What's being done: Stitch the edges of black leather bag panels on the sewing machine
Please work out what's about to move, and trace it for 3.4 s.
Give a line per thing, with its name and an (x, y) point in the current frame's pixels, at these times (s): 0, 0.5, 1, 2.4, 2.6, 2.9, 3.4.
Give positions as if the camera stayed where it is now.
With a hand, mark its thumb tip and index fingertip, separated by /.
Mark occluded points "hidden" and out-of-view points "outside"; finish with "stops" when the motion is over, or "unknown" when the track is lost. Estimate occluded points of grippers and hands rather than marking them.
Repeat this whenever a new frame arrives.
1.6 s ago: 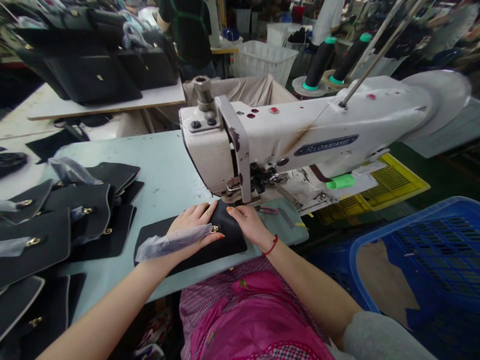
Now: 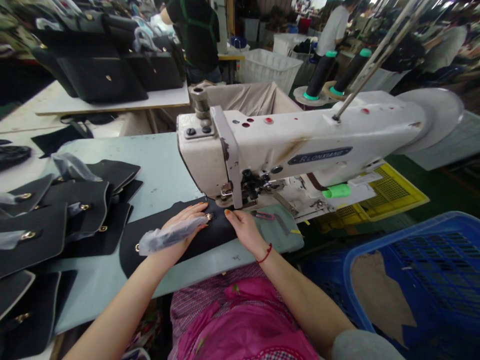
black leather bag panel with wrapped handle: (179, 233) (176, 234) (178, 230) hidden (168, 224) (169, 226) hidden
left hand: (206, 225)/(207, 219) (201, 223)/(205, 214) (201, 211)/(200, 210) unknown
right hand: (226, 211)/(235, 225) (233, 230)/(231, 244) (230, 219)/(227, 235) (235, 241)/(237, 253) stops

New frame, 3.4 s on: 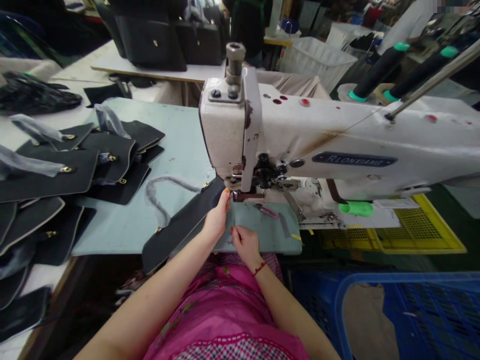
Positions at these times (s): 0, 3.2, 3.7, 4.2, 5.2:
black leather bag panel with wrapped handle: hidden hidden (223, 239) (180, 249) (218, 154)
black leather bag panel with wrapped handle: (45, 173) (45, 173) (45, 173) (45, 173) (82, 139)

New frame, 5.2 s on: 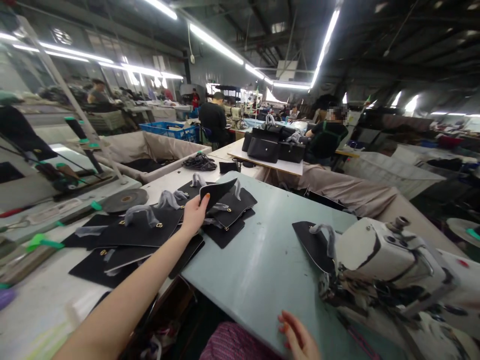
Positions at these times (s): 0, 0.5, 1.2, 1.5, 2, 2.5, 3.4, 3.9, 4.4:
black leather bag panel with wrapped handle: (215, 193) (266, 274) (299, 321) (295, 305) (314, 288) (321, 272) (327, 279) (327, 277) (326, 270)
left hand: (208, 197)/(211, 203) (245, 246)/(252, 239) (285, 346)/(280, 330) (292, 321)/(290, 319) (305, 302)/(297, 302) (316, 274)/(307, 271) (316, 283)/(309, 280) (314, 280)/(309, 280) (314, 275)/(308, 276)
right hand: (287, 319)/(281, 314) (259, 355)/(273, 310) (299, 331)/(289, 314) (341, 340)/(316, 329) (330, 330)/(319, 348) (333, 298)/(321, 308) (329, 299)/(316, 307) (328, 294)/(314, 303) (325, 287)/(309, 293)

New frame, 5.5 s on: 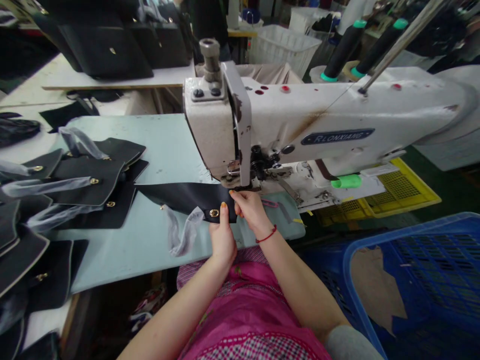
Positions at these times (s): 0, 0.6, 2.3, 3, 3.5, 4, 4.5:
black leather bag panel with wrapped handle: (191, 201) (185, 207) (185, 207) (197, 230) (205, 220) (209, 224) (185, 223)
left hand: (224, 205)/(226, 201) (216, 219)/(228, 211) (192, 177)/(200, 165) unknown
right hand: (231, 190)/(236, 208) (268, 208)/(268, 202) (269, 213)/(266, 210) (239, 212)/(244, 225) (239, 211)/(238, 220) (238, 212)/(244, 222) (236, 205)/(241, 216)

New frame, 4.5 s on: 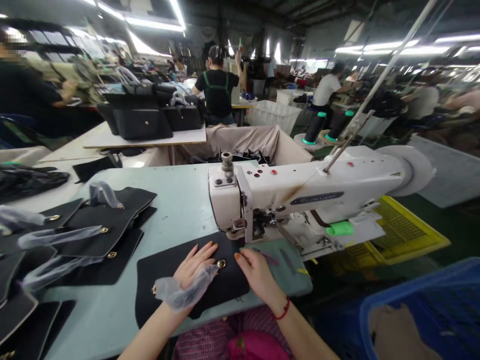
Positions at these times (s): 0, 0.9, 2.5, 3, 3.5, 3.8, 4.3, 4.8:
black leather bag panel with wrapped handle: (191, 279) (188, 274) (194, 272) (189, 269) (185, 264) (185, 260) (184, 256) (188, 255)
right hand: (237, 255)/(242, 268) (237, 256)/(244, 271) (236, 265)/(236, 280) (234, 267)/(235, 282) (235, 269)/(238, 289) (235, 262)/(238, 284) (233, 257)/(237, 276) (233, 249)/(234, 267)

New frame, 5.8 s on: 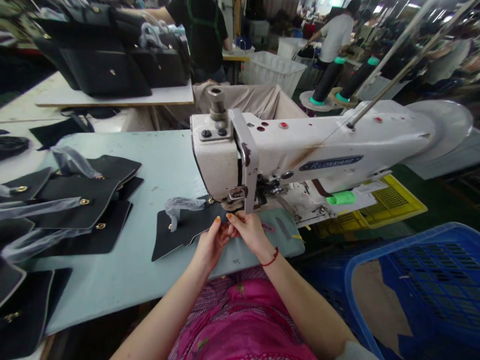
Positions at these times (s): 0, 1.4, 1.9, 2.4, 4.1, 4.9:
black leather bag panel with wrapped handle: (187, 227) (182, 223) (193, 249) hidden (229, 271) (231, 281)
left hand: (222, 220)/(227, 228) (220, 207)/(217, 221) (222, 211)/(229, 217) (217, 217)/(216, 211) (224, 245)/(221, 240) (226, 244)/(223, 242)
right hand: (227, 214)/(231, 229) (233, 240)/(232, 246) (237, 236)/(234, 242) unknown

